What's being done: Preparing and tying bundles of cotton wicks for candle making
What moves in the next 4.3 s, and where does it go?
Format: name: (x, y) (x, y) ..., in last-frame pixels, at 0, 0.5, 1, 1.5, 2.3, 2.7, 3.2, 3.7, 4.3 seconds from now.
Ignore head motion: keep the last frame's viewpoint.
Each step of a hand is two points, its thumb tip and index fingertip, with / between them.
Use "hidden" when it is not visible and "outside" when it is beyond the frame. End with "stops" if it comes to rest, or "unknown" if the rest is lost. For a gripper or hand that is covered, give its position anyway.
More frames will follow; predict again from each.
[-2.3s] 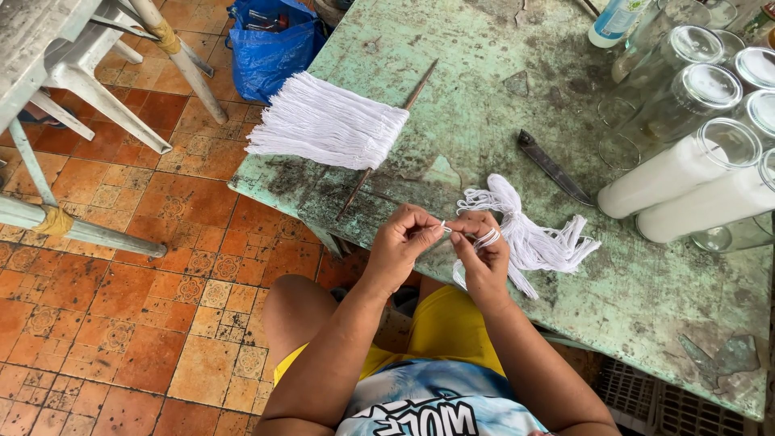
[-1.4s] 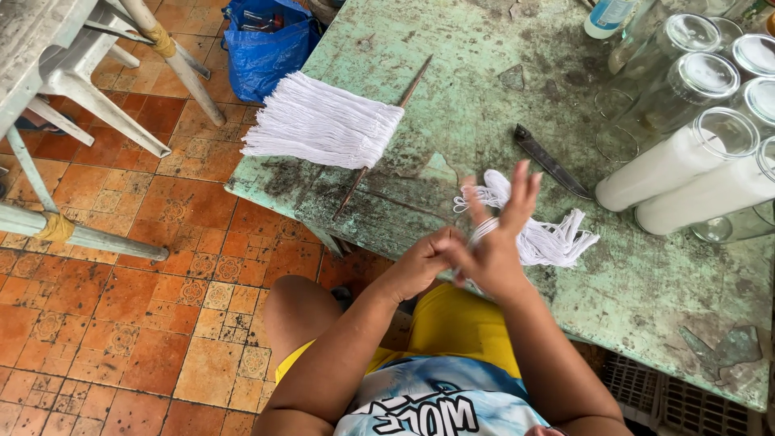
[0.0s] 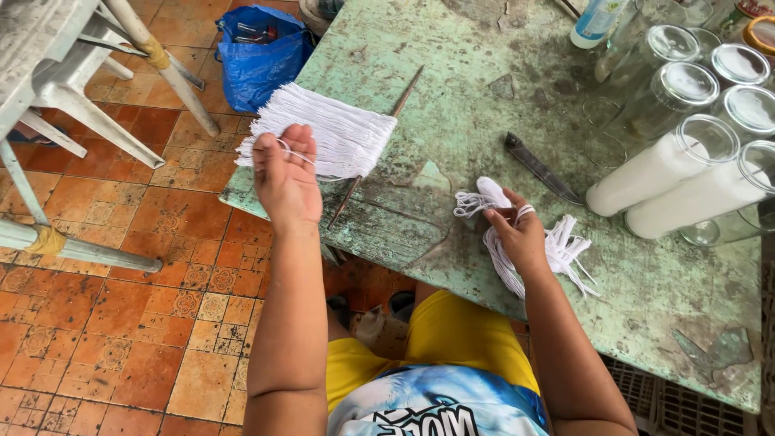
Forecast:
looped bunch of white cotton wicks: (523, 214) (475, 221) (535, 230) (537, 232) (582, 212) (509, 217) (462, 251) (465, 250) (480, 240)
single white cotton wick: (294, 154) (437, 213) (440, 219) (444, 220) (457, 197) (430, 231) (417, 262) (414, 261) (397, 258)
left hand: (274, 138)/(283, 141) (428, 201)/(427, 202) (372, 183)/(372, 174) (388, 215)/(383, 214) (382, 199)/(376, 198) (378, 199)/(382, 183) (430, 241)/(436, 233) (423, 247)/(425, 241) (342, 239)/(353, 217)
right hand: (489, 212)/(503, 190) (446, 221)/(445, 222) (519, 220)/(512, 221) (520, 222)/(513, 222) (561, 200)/(560, 202) (475, 213)/(476, 213) (430, 241)/(426, 240) (429, 245)/(427, 243) (444, 234)/(444, 233)

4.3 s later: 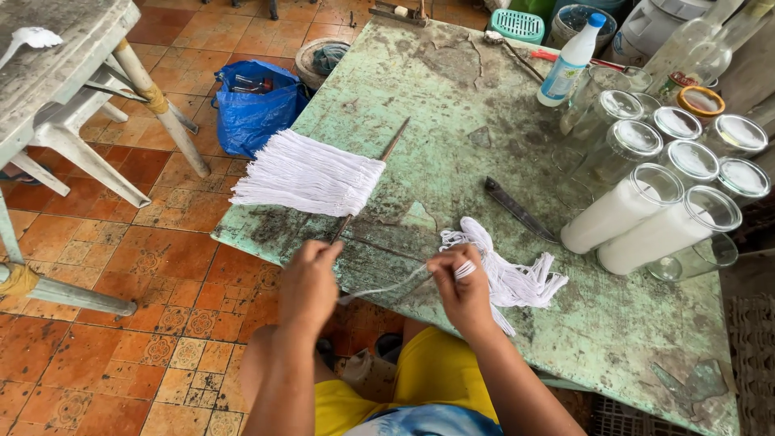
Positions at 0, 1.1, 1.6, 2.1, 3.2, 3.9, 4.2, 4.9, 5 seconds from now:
looped bunch of white cotton wicks: (464, 270) (432, 289) (445, 275) (452, 277) (427, 300) (571, 251) (520, 260) (513, 252) (491, 252)
single white cotton wick: (387, 288) (415, 285) (415, 265) (423, 276) hidden hidden hidden hidden hidden
single white cotton wick: hidden hidden hidden hidden hidden hidden hidden (288, 188) (309, 200)
left hand: (335, 271)/(345, 251) (423, 284)/(421, 281) (408, 267)/(407, 267) (417, 278)/(415, 278) (424, 275)/(423, 271) (459, 247)/(458, 245) (468, 246)/(464, 245) (266, 171)/(270, 177) (342, 193)/(348, 203)
right hand: (430, 265)/(431, 264) (416, 286)/(412, 287) (416, 275)/(417, 275) (423, 274)/(422, 273) (409, 328)/(406, 318) (536, 244)/(567, 216) (488, 257)/(507, 231) (476, 256)/(495, 228) (455, 254)/(463, 229)

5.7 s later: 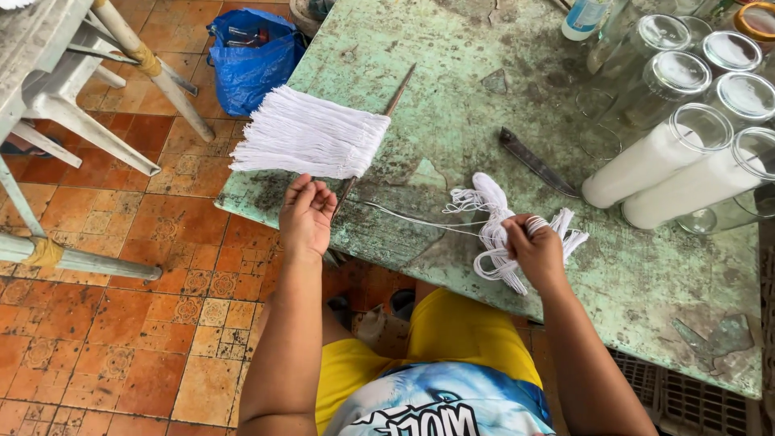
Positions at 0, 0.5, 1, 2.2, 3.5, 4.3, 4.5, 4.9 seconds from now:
looped bunch of white cotton wicks: (534, 225) (551, 229) (550, 231) (480, 233) (474, 238) (477, 235) (475, 234) (467, 240)
single white cotton wick: (430, 223) (442, 224) (448, 226) (442, 225) (435, 237) (442, 235) stops
left hand: (314, 185)/(311, 177) (385, 214)/(384, 211) (393, 217)/(391, 217) (444, 229)/(450, 222) (427, 239)/(426, 236) (429, 238)/(430, 238) (434, 234)/(434, 233) (438, 236)/(437, 229)
right hand: (507, 223)/(505, 230) (528, 221)/(523, 227) (527, 221)/(522, 228) (443, 232)/(442, 227) (439, 234)/(440, 232) (456, 229)/(452, 236) (470, 225)/(465, 233) (469, 229)/(464, 240)

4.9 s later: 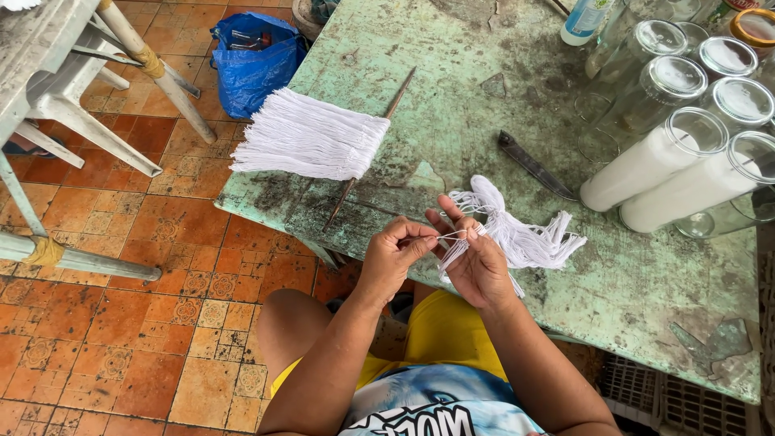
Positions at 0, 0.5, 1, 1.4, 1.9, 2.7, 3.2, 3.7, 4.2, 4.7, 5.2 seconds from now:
looped bunch of white cotton wicks: (466, 241) (463, 244) (483, 241) (666, 248) (513, 217) (462, 235) (533, 226) (532, 227) (532, 228) (542, 233) (534, 232)
single white cotton wick: hidden hidden hidden hidden (454, 198) (376, 237) (446, 238) (448, 237) (448, 237) (451, 233) (440, 229)
left hand: (437, 236)/(436, 230) (435, 239)/(433, 231) (458, 264)/(459, 262) (440, 218)/(442, 216) (440, 194)/(437, 194) (434, 212)/(432, 216) (370, 200)/(368, 198) (413, 262)/(408, 260) (409, 250)/(404, 248) (398, 239)/(397, 241) (372, 245)/(367, 244)
right hand: (468, 230)/(463, 240) (461, 242)/(458, 252) (458, 238)/(476, 189) (649, 216)/(692, 199) (485, 229)/(501, 188) (431, 234)/(429, 228) (509, 215)/(505, 218) (510, 215)/(504, 216) (510, 217)/(504, 217) (520, 216)/(517, 210) (521, 211)/(515, 205)

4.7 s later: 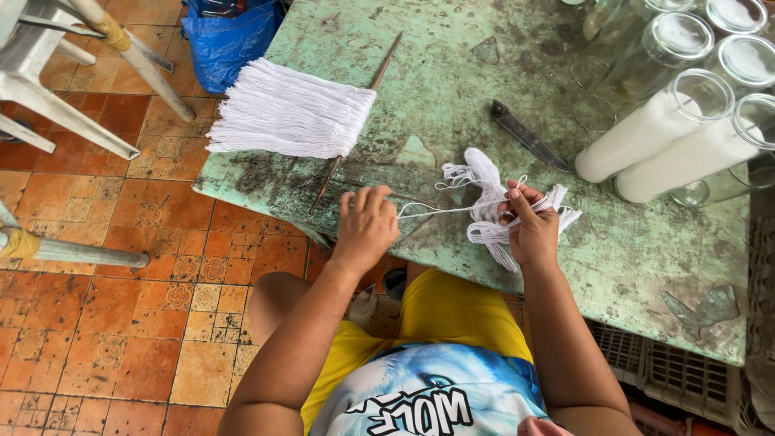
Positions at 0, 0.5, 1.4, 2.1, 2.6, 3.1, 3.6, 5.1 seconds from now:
looped bunch of white cotton wicks: (536, 207) (528, 207) (469, 221) (525, 204) (557, 201) (482, 223) (480, 237) (469, 225)
single white cotton wick: (442, 211) (431, 207) (409, 218) (416, 193) (425, 189) (410, 223) (420, 228) (430, 228)
left hand: (387, 218)/(387, 220) (360, 225)/(356, 224) (363, 198)/(359, 200) (327, 187)/(323, 188) (329, 196)/(326, 196) (393, 206)/(402, 200) (427, 228)/(429, 221) (425, 232)/(424, 229)
right hand: (514, 190)/(510, 184) (514, 186)/(508, 179) (439, 240)/(440, 233) (512, 211)/(510, 169) (523, 184)/(544, 168) (436, 227)/(450, 190) (428, 230)/(446, 195) (433, 224)/(434, 224)

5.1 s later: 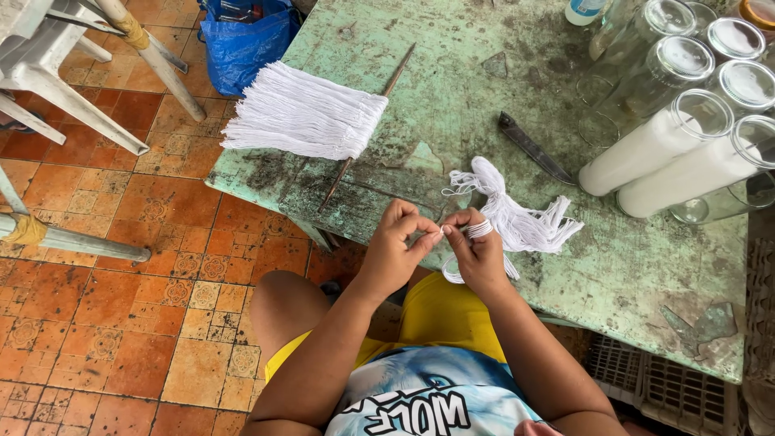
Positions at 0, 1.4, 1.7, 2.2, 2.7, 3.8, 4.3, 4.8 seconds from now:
looped bunch of white cotton wicks: (478, 230) (484, 236) (558, 232) (520, 206) (524, 207) (531, 220) (534, 222) (525, 221)
single white cotton wick: hidden hidden hidden (479, 186) (312, 165) (432, 203) (432, 205) (428, 210)
left hand: (436, 234)/(435, 231) (459, 253)/(464, 256) (459, 235)/(453, 241) (475, 192)/(469, 187) (281, 130)/(287, 138) (377, 185)/(374, 182) (369, 190)/(365, 186) (365, 200)/(360, 199)
right hand: (443, 227)/(443, 228) (442, 247)/(474, 191) (644, 209)/(634, 168) (486, 212)/(530, 170) (482, 205)/(516, 173) (506, 211)/(505, 216) (508, 209)/(507, 215) (497, 216)/(498, 222)

